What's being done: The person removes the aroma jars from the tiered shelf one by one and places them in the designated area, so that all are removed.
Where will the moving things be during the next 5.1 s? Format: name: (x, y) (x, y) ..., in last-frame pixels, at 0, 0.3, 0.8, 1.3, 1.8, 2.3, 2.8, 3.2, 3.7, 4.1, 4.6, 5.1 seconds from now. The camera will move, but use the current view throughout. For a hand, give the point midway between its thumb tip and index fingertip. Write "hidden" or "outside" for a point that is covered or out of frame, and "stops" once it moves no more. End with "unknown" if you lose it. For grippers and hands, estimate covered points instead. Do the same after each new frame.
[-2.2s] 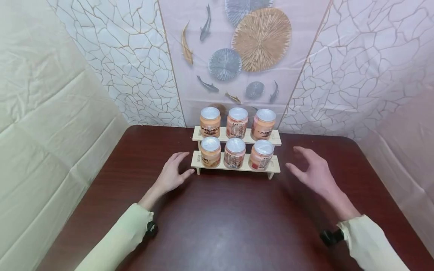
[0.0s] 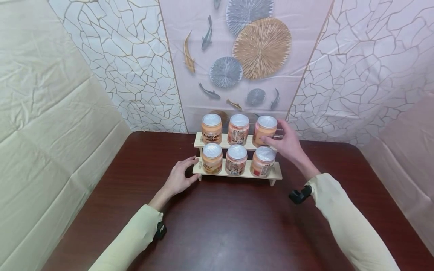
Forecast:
orange aroma jar with white lid: (265, 131) (265, 131) (273, 130) (289, 129) (303, 133) (310, 141) (307, 149) (305, 154) (302, 157) (300, 159) stops
right hand: (270, 129) (270, 129) (278, 127) (294, 126) (308, 128) (314, 138) (314, 146) (312, 150) (310, 154) (308, 155) (307, 158) (306, 159)

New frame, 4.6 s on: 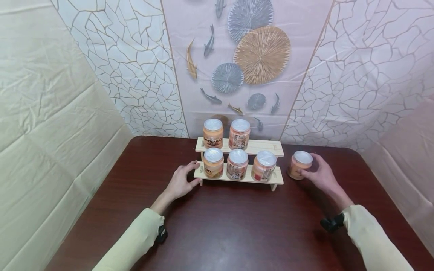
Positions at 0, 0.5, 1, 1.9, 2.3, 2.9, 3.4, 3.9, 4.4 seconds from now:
pink aroma jar with white lid: (239, 135) (239, 135) (239, 135) (239, 135) (240, 135) (240, 135) (239, 135) (245, 130) (256, 125)
right hand: (308, 162) (307, 163) (312, 150) (255, 135) (248, 134) (244, 132) (245, 132) (251, 127) (262, 121)

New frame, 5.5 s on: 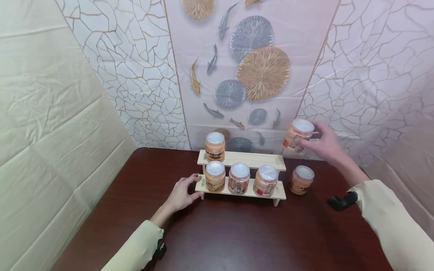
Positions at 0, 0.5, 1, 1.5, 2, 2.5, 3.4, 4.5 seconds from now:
pink aroma jar with white lid: (298, 135) (313, 142) (325, 150) (329, 158) (332, 165) (328, 171) (323, 180) (320, 183)
right hand: (304, 132) (318, 138) (329, 146) (335, 155) (340, 161) (338, 167) (332, 176) (329, 180)

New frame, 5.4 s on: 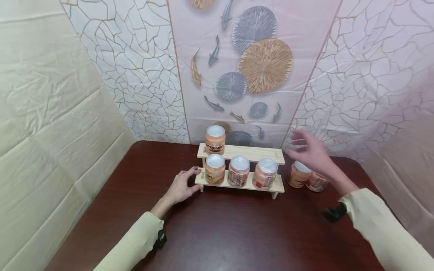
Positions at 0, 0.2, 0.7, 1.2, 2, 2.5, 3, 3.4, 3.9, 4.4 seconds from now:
orange aroma jar with white lid: (215, 140) (215, 140) (215, 140) (215, 140) (215, 140) (215, 140) (216, 139) (224, 135) (241, 131) (259, 130)
right hand: (292, 142) (277, 139) (244, 136) (230, 138) (222, 137) (220, 137) (221, 136) (230, 130) (246, 127) (265, 125)

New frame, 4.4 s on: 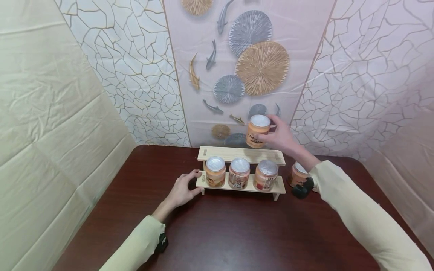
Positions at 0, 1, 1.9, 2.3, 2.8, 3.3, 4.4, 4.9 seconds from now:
orange aroma jar with white lid: (258, 132) (296, 132) (327, 143) (341, 148) (350, 154) (352, 163) (347, 178) (344, 181)
right hand: (263, 126) (301, 127) (331, 137) (345, 142) (356, 150) (360, 157) (357, 173) (353, 176)

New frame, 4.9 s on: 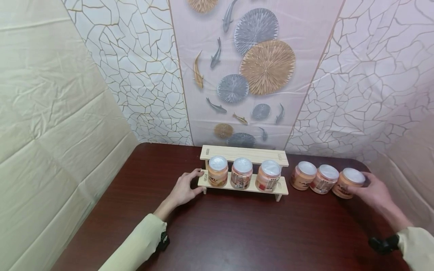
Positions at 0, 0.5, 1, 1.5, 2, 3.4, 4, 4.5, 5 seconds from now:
peach aroma jar with red label: (268, 175) (268, 175) (268, 175) (268, 175) (268, 175) (268, 176) (268, 175) (275, 176) (286, 177)
right hand: (358, 179) (356, 179) (356, 180) (343, 169) (299, 174) (274, 175) (274, 174) (282, 173) (293, 174)

